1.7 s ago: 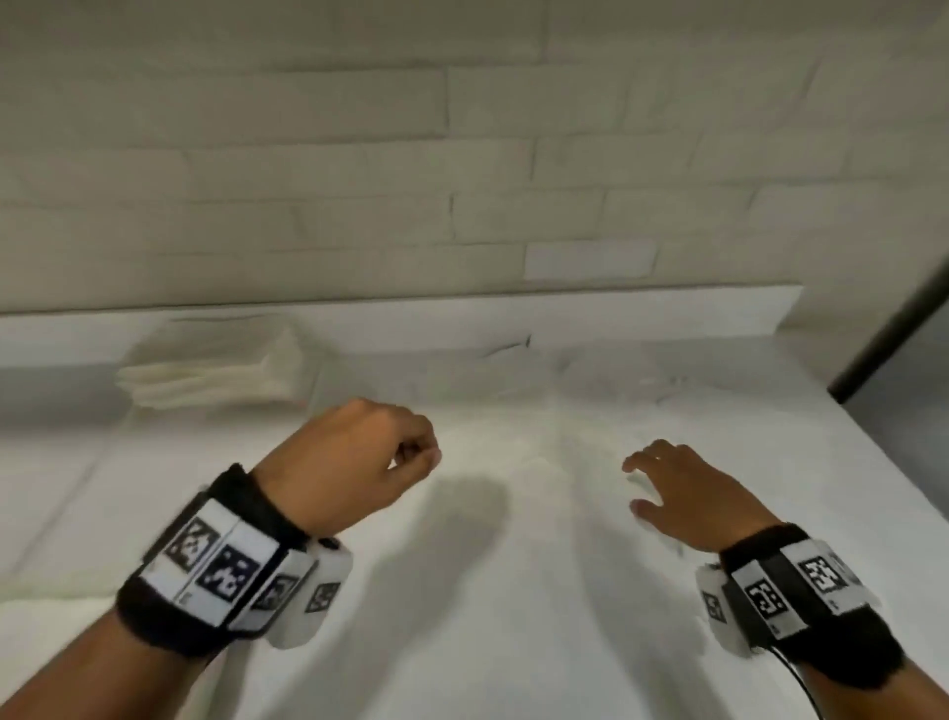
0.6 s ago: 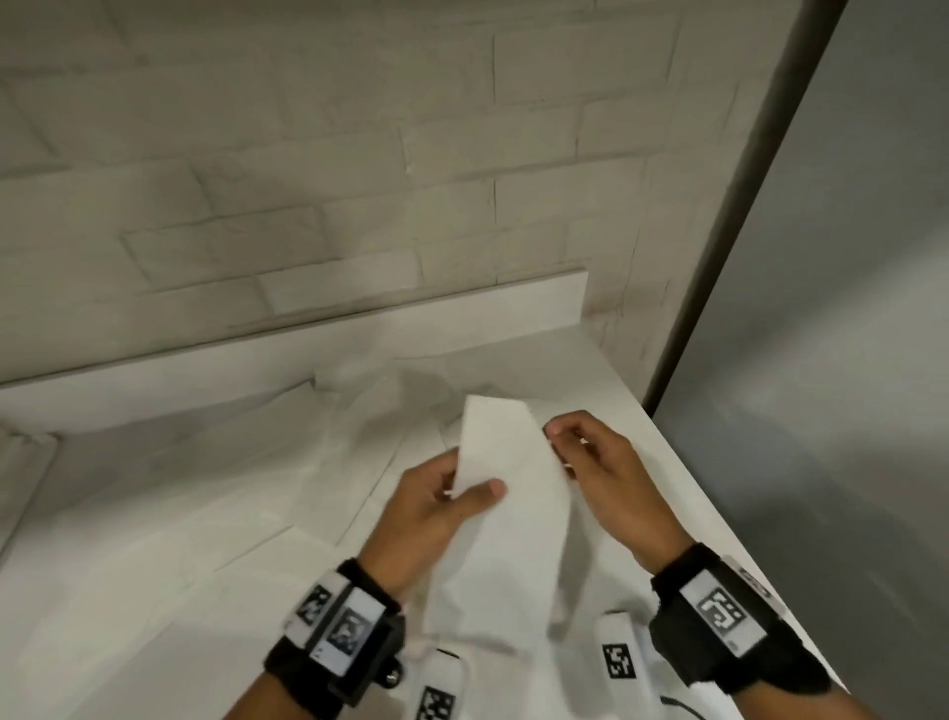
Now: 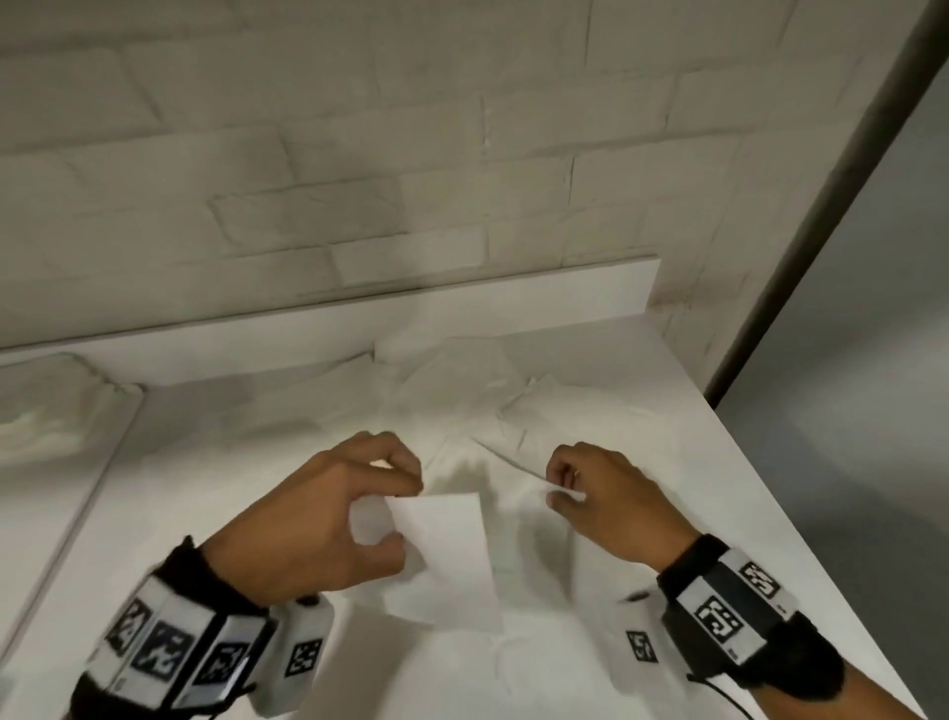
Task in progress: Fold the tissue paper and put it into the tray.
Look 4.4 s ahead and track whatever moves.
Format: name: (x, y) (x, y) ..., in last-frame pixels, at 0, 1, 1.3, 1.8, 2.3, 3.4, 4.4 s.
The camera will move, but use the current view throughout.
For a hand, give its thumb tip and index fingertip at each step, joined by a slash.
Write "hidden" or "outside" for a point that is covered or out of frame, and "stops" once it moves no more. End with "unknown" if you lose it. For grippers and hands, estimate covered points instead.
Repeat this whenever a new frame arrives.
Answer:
white tissue paper sheets: (442, 561) (322, 547) (346, 582) (497, 603) (476, 612) (377, 579) (392, 540)
left hand: (402, 548)/(417, 537) (259, 521)/(291, 497) (302, 579)/(308, 564) (467, 626)/(479, 595) (456, 597)/(470, 552) (347, 523)/(355, 493) (375, 567)/(376, 532)
right hand: (548, 489)/(552, 487) (543, 564)/(530, 553) (549, 507)/(545, 519) (534, 494)/(530, 524) (540, 581)/(491, 527) (382, 542)/(379, 490) (410, 572)/(394, 525)

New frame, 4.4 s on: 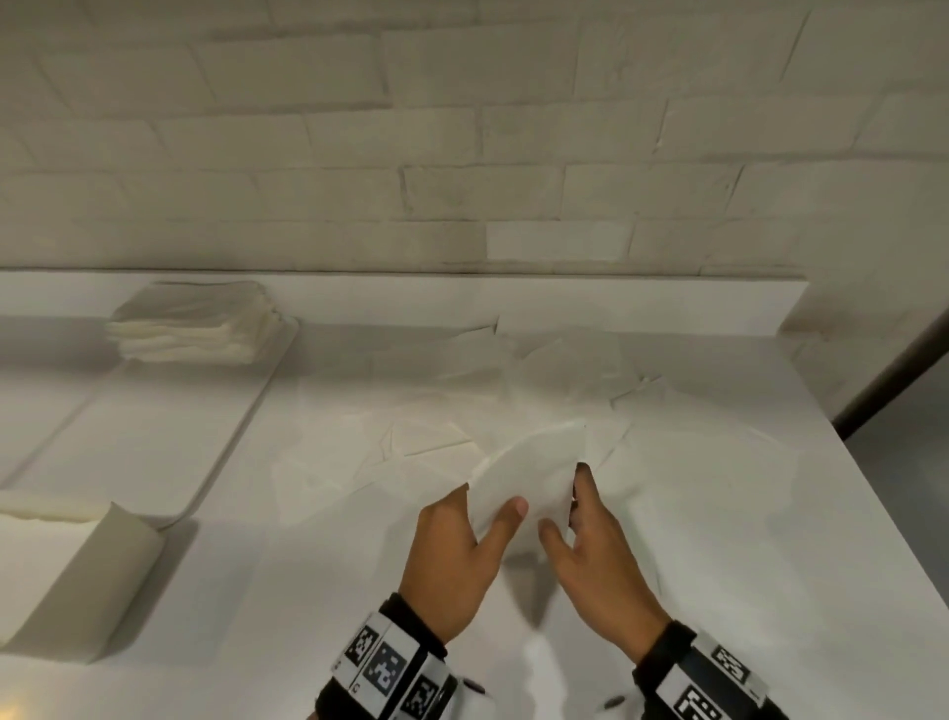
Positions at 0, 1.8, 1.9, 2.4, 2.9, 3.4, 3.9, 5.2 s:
white tissue paper sheets: hidden (633, 583) (643, 591) (668, 518) (531, 349) (627, 504) (561, 517) outside
left hand: (516, 499)/(518, 471) (330, 474)/(343, 461) (536, 581)/(563, 559) (669, 514)/(676, 516) (563, 382)/(552, 363) (605, 518)/(618, 454) (560, 552)/(570, 482) outside
right hand: (539, 514)/(535, 469) (653, 684)/(635, 616) (683, 667)/(649, 626) (900, 525)/(804, 505) (700, 465)/(696, 469) (678, 462)/(667, 441) (580, 479)/(590, 448) (10, 532)/outside

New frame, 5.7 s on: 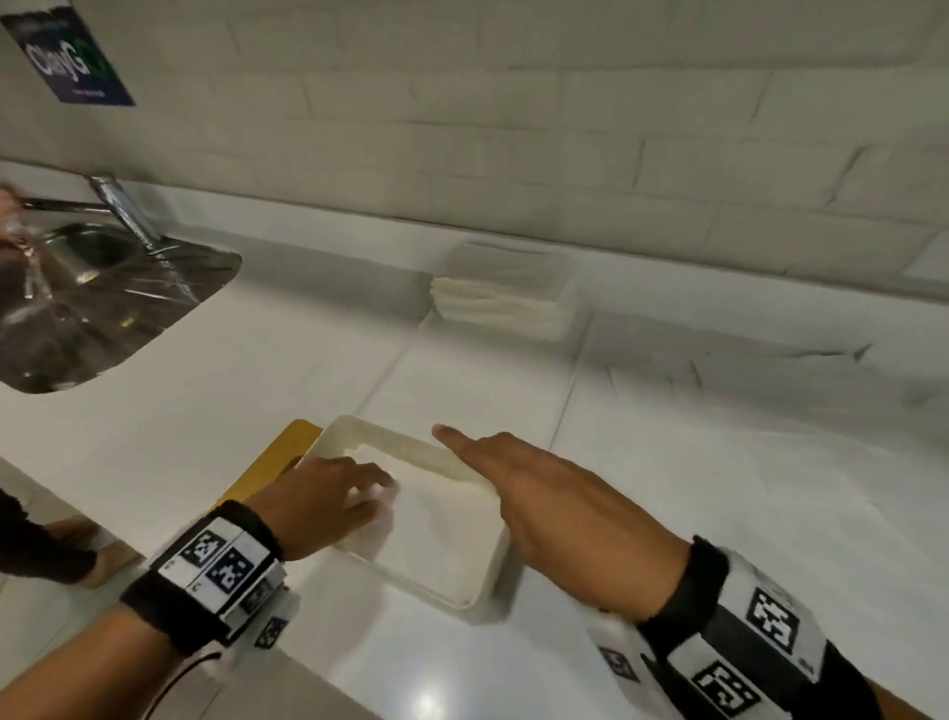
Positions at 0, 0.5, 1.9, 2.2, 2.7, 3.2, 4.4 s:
left hand: (389, 511)/(406, 500) outside outside outside outside outside outside
right hand: (518, 500)/(432, 420) outside outside outside outside outside outside

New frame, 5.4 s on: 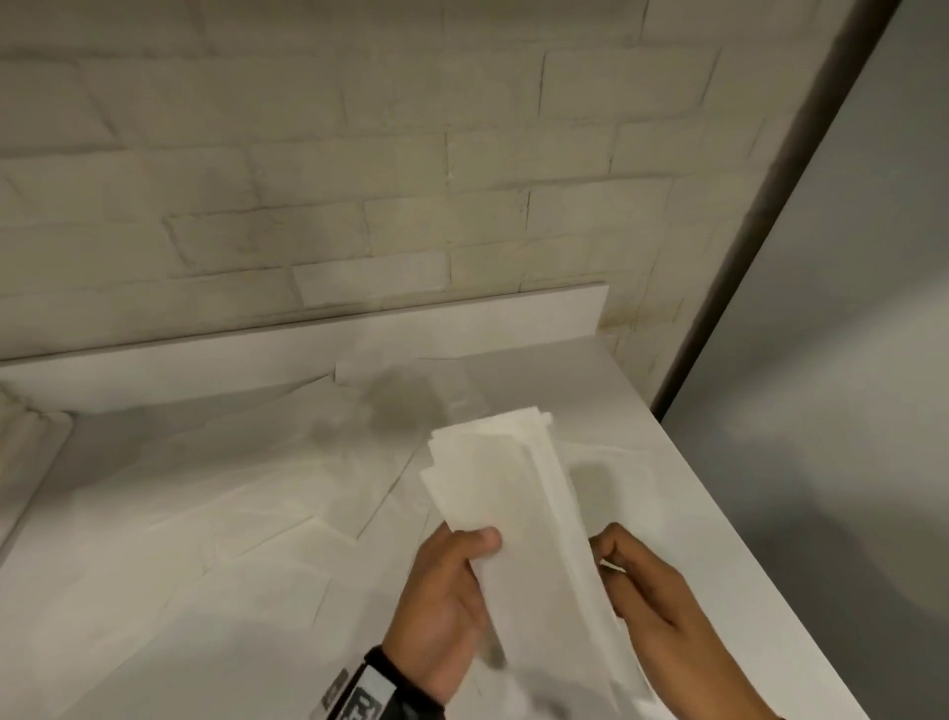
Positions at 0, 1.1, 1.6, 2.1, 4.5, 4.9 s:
white tissue paper sheets: (531, 557) (358, 584) (363, 595) (372, 602) hidden hidden
white tissue paper sheets: hidden hidden hidden hidden (418, 553) (492, 568)
left hand: (511, 550)/(526, 513) (340, 622)/(343, 602) (349, 625)/(334, 580) (388, 633)/(368, 588) (222, 578)/(226, 552) (458, 677)/(467, 659)
right hand: (590, 569)/(583, 585) (384, 607)/(361, 563) (400, 638)/(372, 583) (424, 647)/(389, 607) (567, 570)/(544, 531) (577, 501)/(582, 467)

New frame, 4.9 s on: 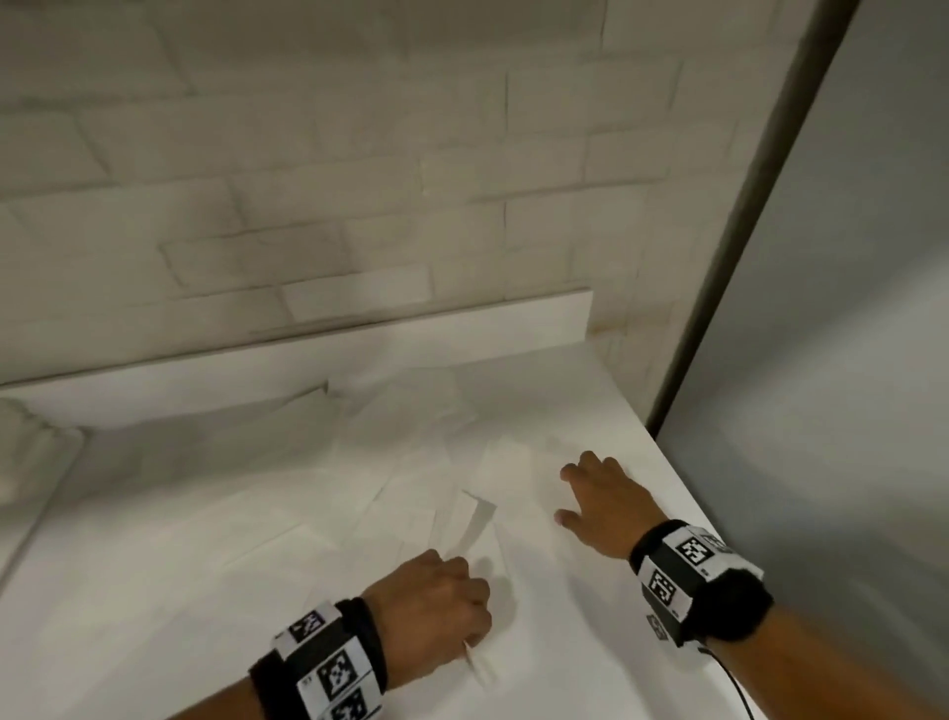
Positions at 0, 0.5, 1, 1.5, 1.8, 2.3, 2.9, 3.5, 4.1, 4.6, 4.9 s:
white tissue paper sheets: (467, 572) (400, 525) (504, 526) (488, 510) (406, 493) (432, 546) (505, 527) (503, 513) (523, 515) (527, 491) (522, 450)
left hand: (432, 679)/(440, 662) (370, 458)/(394, 471) (448, 466)/(493, 483) (469, 471)/(467, 462) (381, 478)/(387, 491) (413, 526)/(430, 512) (480, 475)/(472, 453) (465, 467)/(447, 409) (514, 506)/(520, 487) (508, 480)/(521, 454) (499, 470)/(511, 447)
right hand: (555, 505)/(562, 471) (564, 472)/(573, 471) (532, 493)/(547, 500) (500, 472)/(528, 487) (567, 494)/(574, 460) (584, 473)/(570, 468) (584, 448)/(593, 446) (509, 477)/(520, 460) (546, 486)/(546, 463) (550, 491)/(544, 450) (527, 500)/(538, 448)

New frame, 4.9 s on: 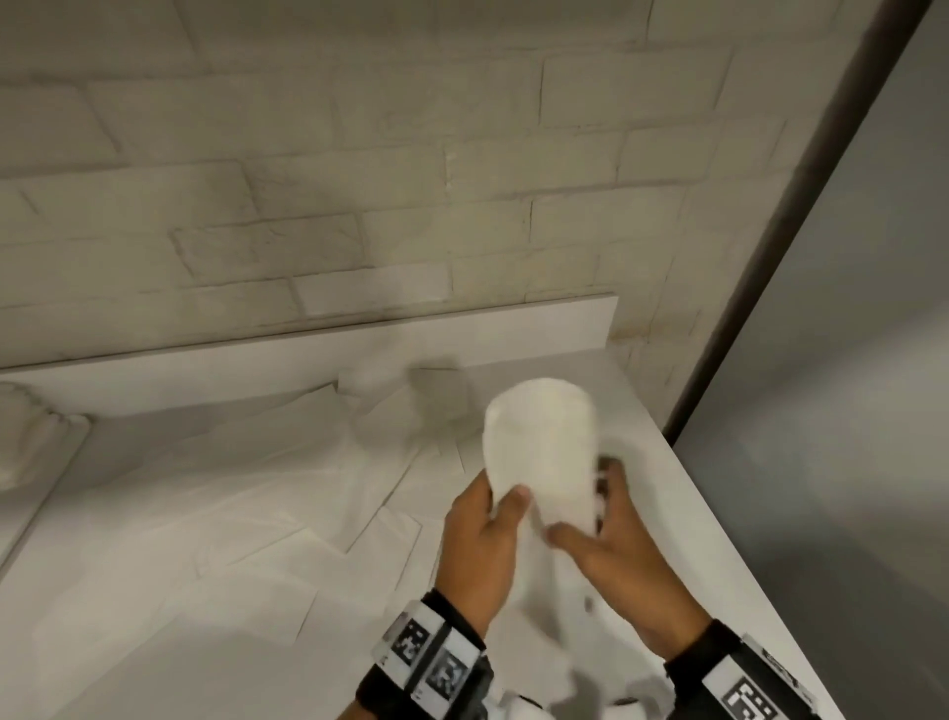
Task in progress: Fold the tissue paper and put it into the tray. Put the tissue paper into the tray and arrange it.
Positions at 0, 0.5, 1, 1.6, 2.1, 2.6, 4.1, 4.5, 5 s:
white tissue paper sheets: (543, 468) (551, 486) (570, 474) (409, 488) outside outside outside outside outside
single white tissue paper: hidden hidden hidden hidden hidden hidden (202, 472) (160, 471) outside
left hand: (517, 488)/(531, 464) (520, 499)/(538, 474) (539, 491)/(562, 471) (399, 505)/(400, 474) outside/(17, 557) outside outside outside outside
right hand: (547, 523)/(562, 468) (556, 510)/(566, 463) (563, 515)/(567, 453) (476, 553)/(478, 521) (26, 640)/(54, 559) outside (195, 469)/(208, 463) (162, 464)/(178, 454) outside

